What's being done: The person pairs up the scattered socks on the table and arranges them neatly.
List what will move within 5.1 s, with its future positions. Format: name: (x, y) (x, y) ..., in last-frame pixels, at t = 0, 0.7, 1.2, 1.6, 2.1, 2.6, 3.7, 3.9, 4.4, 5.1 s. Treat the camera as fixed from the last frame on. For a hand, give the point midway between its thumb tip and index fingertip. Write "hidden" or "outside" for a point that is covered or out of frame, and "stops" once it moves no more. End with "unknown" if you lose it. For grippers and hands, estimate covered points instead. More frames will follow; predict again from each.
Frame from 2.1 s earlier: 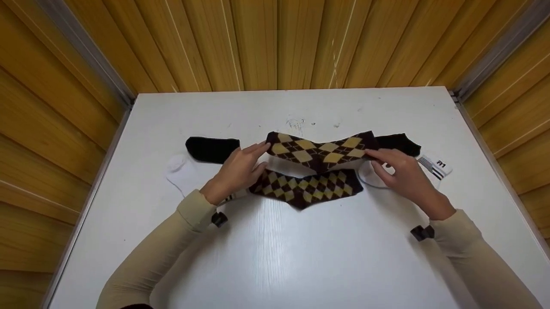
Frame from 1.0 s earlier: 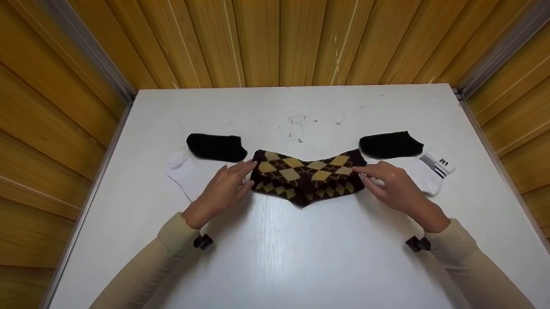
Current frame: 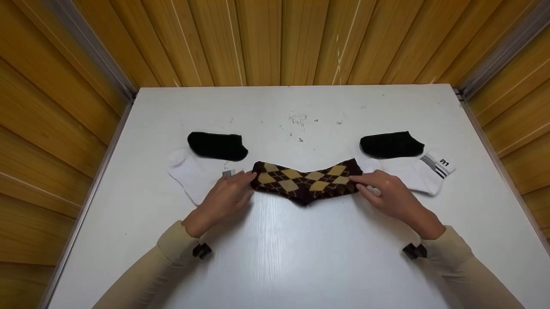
left hand: (258, 184) (258, 187) (258, 189) (258, 189) (259, 190) (260, 188) (269, 195) (269, 196) (270, 195) (271, 185)
right hand: (359, 186) (358, 193) (356, 196) (357, 195) (357, 194) (356, 194) (351, 193) (351, 194) (351, 190) (347, 181)

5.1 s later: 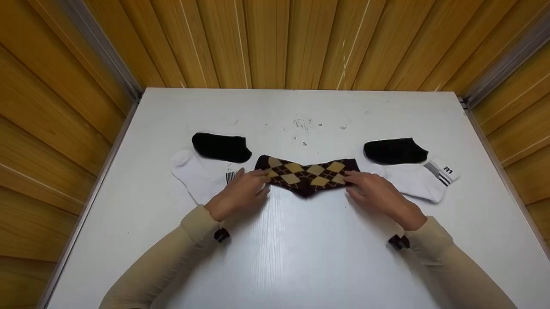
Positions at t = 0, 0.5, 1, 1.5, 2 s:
brown argyle sock: (307, 177) (307, 165) (306, 153) (307, 143) (306, 135)
left hand: (274, 188) (276, 176) (275, 164) (274, 153) (276, 145)
right hand: (350, 186) (348, 176) (346, 162) (344, 151) (343, 141)

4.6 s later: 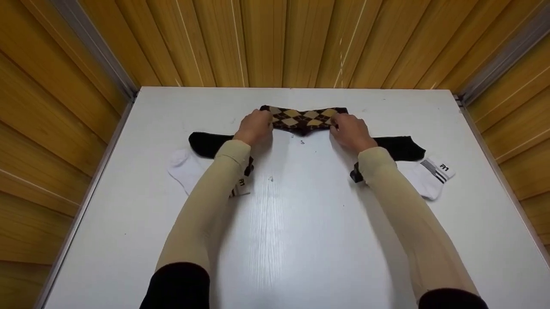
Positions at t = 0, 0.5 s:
left hand: (274, 129) (263, 123)
right hand: (336, 128) (325, 125)

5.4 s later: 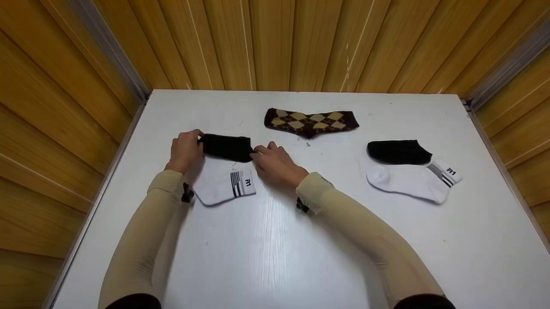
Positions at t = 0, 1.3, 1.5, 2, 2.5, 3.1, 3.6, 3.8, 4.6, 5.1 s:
black ankle sock: (227, 148) (234, 147) (236, 148) (241, 149) (248, 150) (264, 154) (274, 157) (279, 160) (298, 177) (305, 182)
left hand: (206, 141) (212, 143) (214, 143) (219, 143) (227, 145) (241, 150) (252, 155) (256, 159) (274, 178) (280, 183)
right hand: (258, 162) (265, 161) (267, 161) (274, 162) (283, 165) (300, 169) (312, 173) (317, 176) (336, 190) (344, 193)

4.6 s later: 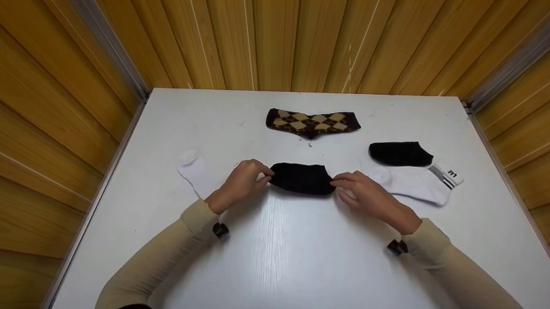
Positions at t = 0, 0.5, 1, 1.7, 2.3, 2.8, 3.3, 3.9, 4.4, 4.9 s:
black ankle sock: (302, 179) (308, 183) (315, 188) (316, 196) (316, 194) (317, 193) (317, 194) (320, 194) (330, 199) (330, 199)
left hand: (276, 179) (282, 184) (287, 190) (288, 199) (288, 199) (288, 200) (288, 199) (291, 196) (299, 191) (314, 185)
right hand: (338, 192) (347, 195) (352, 200) (352, 206) (351, 206) (350, 206) (351, 206) (352, 206) (359, 199) (370, 188)

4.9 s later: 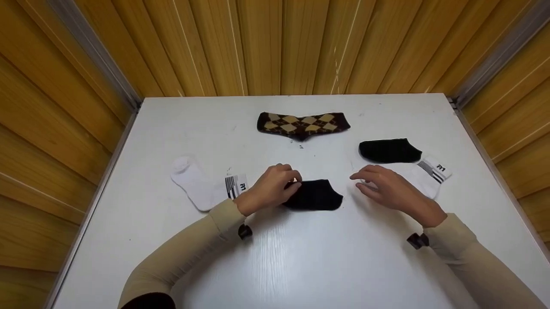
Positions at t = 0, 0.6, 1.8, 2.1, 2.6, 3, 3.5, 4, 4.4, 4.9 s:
left hand: (305, 186) (318, 176) (348, 153) (353, 150) (361, 150) (368, 152) (376, 155) (376, 158) (373, 160) (372, 160)
right hand: (360, 185) (371, 167) (394, 142) (398, 143) (402, 143) (407, 145) (412, 150) stops

